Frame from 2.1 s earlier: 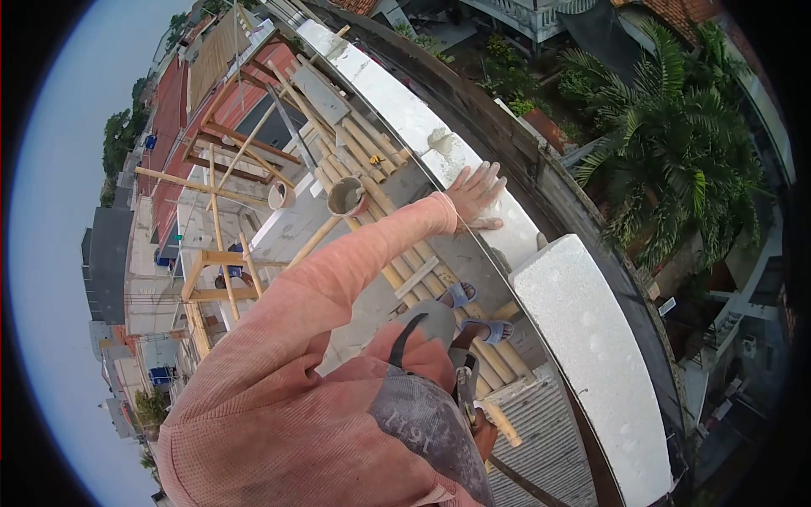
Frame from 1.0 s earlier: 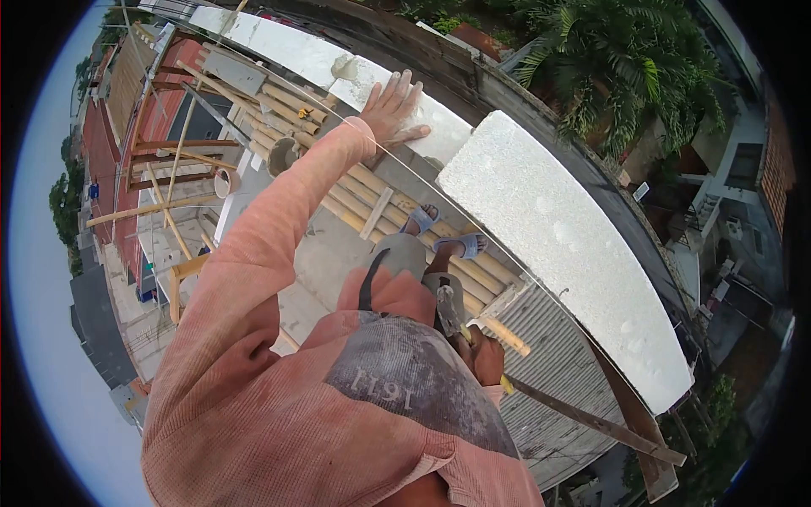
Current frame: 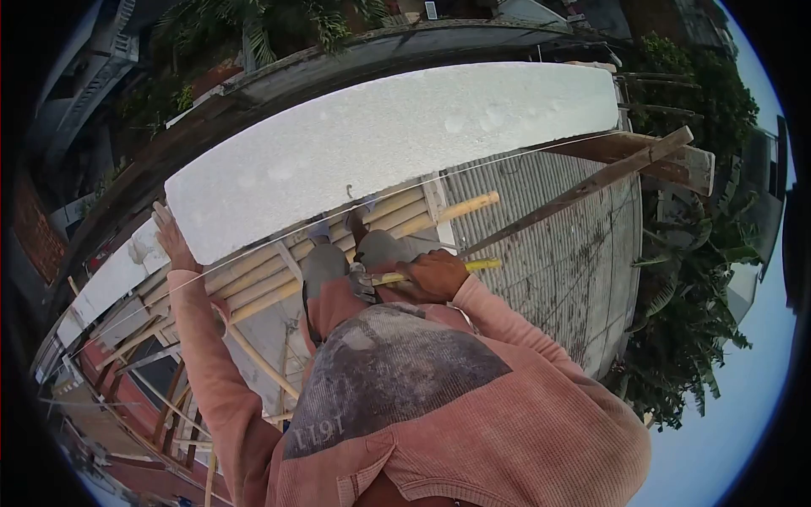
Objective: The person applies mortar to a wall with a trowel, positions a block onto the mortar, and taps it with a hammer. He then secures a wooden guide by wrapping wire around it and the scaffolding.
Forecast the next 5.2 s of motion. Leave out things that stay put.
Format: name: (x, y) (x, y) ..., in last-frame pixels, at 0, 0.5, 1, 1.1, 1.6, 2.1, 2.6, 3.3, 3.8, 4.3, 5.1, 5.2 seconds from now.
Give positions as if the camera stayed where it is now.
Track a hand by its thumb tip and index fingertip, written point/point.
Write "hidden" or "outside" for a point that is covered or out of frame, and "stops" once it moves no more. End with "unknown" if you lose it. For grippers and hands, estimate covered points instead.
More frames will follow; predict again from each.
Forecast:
claw hammer with yellow handle: (400, 275) (388, 289) (380, 318) (380, 324) (371, 334) (368, 335) (384, 345) (361, 325) (337, 336) (343, 306) (339, 306) (340, 322)
left hand: (197, 225)/(166, 204) (204, 211)/(171, 192) (295, 247)/(301, 221) (296, 219)/(310, 194) (287, 200)/(304, 181) (241, 242)/(259, 230) (242, 197)/(264, 179) (251, 224)/(186, 160) (255, 215)/(222, 145) (202, 197)/(239, 157) (245, 211)/(248, 181) (240, 206)/(243, 171)
right hand: (395, 290)/(403, 273) (394, 301)/(402, 286) (382, 330)/(394, 320) (379, 335)/(393, 325) (366, 343)/(382, 337) (364, 343)/(380, 339) (387, 355)/(398, 351) (354, 341)/(371, 330) (333, 321)/(337, 314) (346, 301)/(339, 292) (334, 298)/(331, 291) (332, 303)/(329, 296)

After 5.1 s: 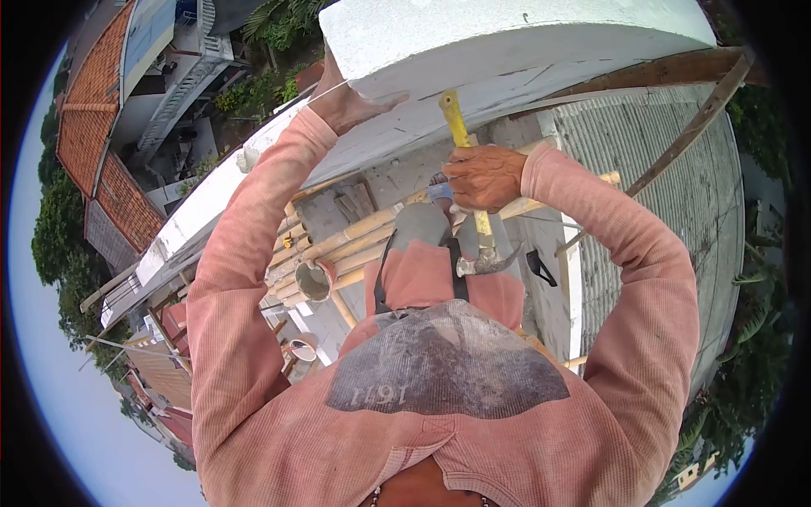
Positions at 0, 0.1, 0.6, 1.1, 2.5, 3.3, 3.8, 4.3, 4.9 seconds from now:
claw hammer with yellow handle: (482, 219) (481, 239) (497, 228) (656, 173) (601, 234) (586, 231) (576, 212) (587, 149) outside
left hand: (391, 83)/(395, 61) (386, 78)/(389, 53) (398, 95)/(366, 32) (403, 97)/(360, 26) (404, 101)/(373, 35) (401, 103)/(358, 29) (404, 107)/(347, 15) (398, 103)/(335, 20) (402, 98)/(352, 18)
right hand: (476, 210)/(474, 200) (474, 215)/(472, 204) (503, 214)/(506, 202) (639, 197)/(633, 191) (595, 238)/(585, 249) (582, 238)/(584, 245) (576, 221)/(581, 227) (608, 162)/(614, 165) outside

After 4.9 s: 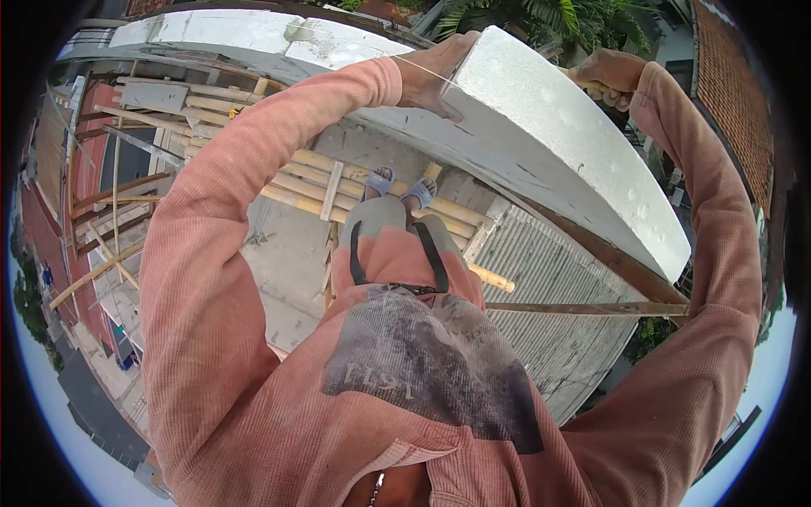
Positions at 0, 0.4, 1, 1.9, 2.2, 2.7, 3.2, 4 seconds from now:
claw hammer with yellow handle: (580, 82) (580, 48) (611, 132) (524, 278) (428, 217) (250, 29) (279, 35) (279, 35)
left hand: (454, 117)/(496, 44) (454, 125)/(490, 36) (458, 121)/(500, 44) (477, 306)/(486, 260) (381, 182)/(376, 182) (228, 189)/(236, 186) (288, 200)/(285, 199) (704, 306)/(701, 290)
right hand: (570, 62)/(592, 84) (592, 53)/(603, 73) (625, 176)/(634, 160) (509, 308)/(511, 291) (417, 239)/(431, 227) (260, 43)/(267, 31) (296, 110)/(291, 82) (665, 336)/(667, 326)

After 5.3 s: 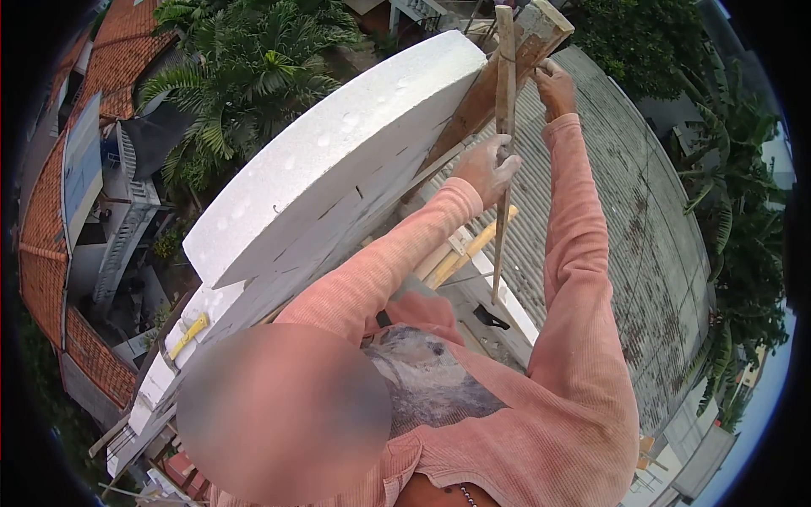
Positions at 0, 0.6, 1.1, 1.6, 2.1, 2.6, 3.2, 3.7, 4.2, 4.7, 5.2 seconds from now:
left hand: (518, 159)/(505, 143) (378, 245)/(370, 234) (365, 252)/(357, 241) (368, 261)/(366, 250) (492, 127)/(482, 121) (480, 71)/(480, 67) (491, 51)/(486, 48) (509, 77)/(486, 47) (482, 161)/(472, 120) (333, 294)/(341, 300) (283, 351)/(280, 350)
right hand: (528, 65)/(529, 62) (519, 57)/(532, 60) (538, 94)/(539, 92) (532, 113)/(533, 106) (511, 102)/(517, 100) (501, 86)/(506, 90) (488, 69)/(525, 86) (494, 76)/(518, 83) (487, 67)/(521, 84) (452, 166)/(477, 165) (345, 313)/(348, 304)

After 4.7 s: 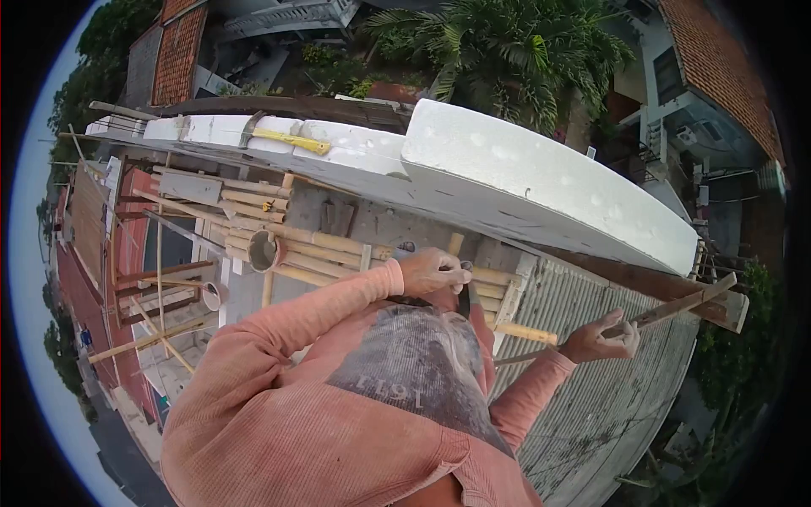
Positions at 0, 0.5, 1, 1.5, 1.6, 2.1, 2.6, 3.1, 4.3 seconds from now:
left hand: (466, 278)/(457, 284) (350, 245)/(346, 239) (312, 322)/(311, 327) (348, 311)/(352, 319) (346, 315)/(355, 324) (359, 341)/(361, 345) (364, 350)/(364, 352) (365, 349)/(364, 350) unknown
right hand: (614, 307)/(623, 324) (437, 287)/(445, 285) (384, 260)/(395, 264) (381, 253)/(386, 247) (381, 249)/(386, 243) (349, 226)/(350, 219) (357, 248)/(366, 244) (362, 260)/(372, 253) (431, 300)/(439, 292)

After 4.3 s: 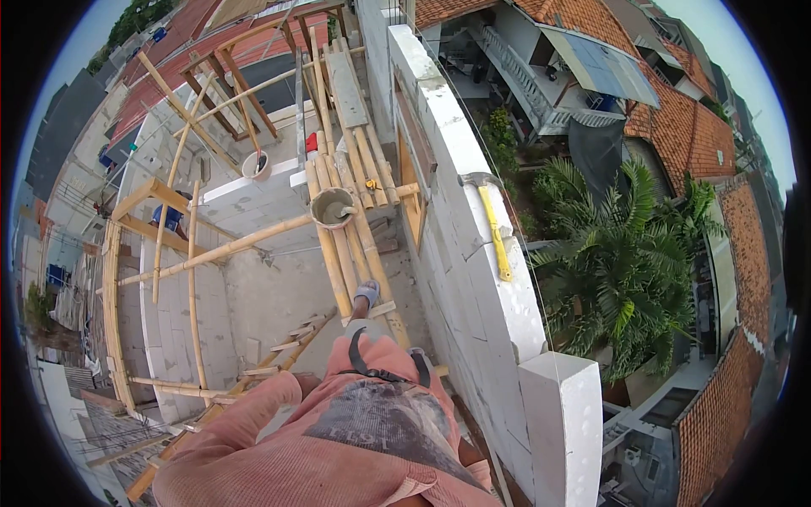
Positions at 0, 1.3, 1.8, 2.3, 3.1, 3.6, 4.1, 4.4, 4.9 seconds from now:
claw hammer with yellow handle: (493, 227) (493, 227) (493, 227) (493, 227) (495, 213) (500, 216) (499, 217) (492, 209) (398, 179)
right hand: (436, 430)/(441, 427) (443, 457)/(445, 452) (447, 357)/(452, 352) (444, 315)/(451, 309) (495, 234)/(510, 231) (498, 241)/(509, 233) (497, 236)/(511, 230) (487, 227)/(501, 233) (400, 189)/(414, 193)

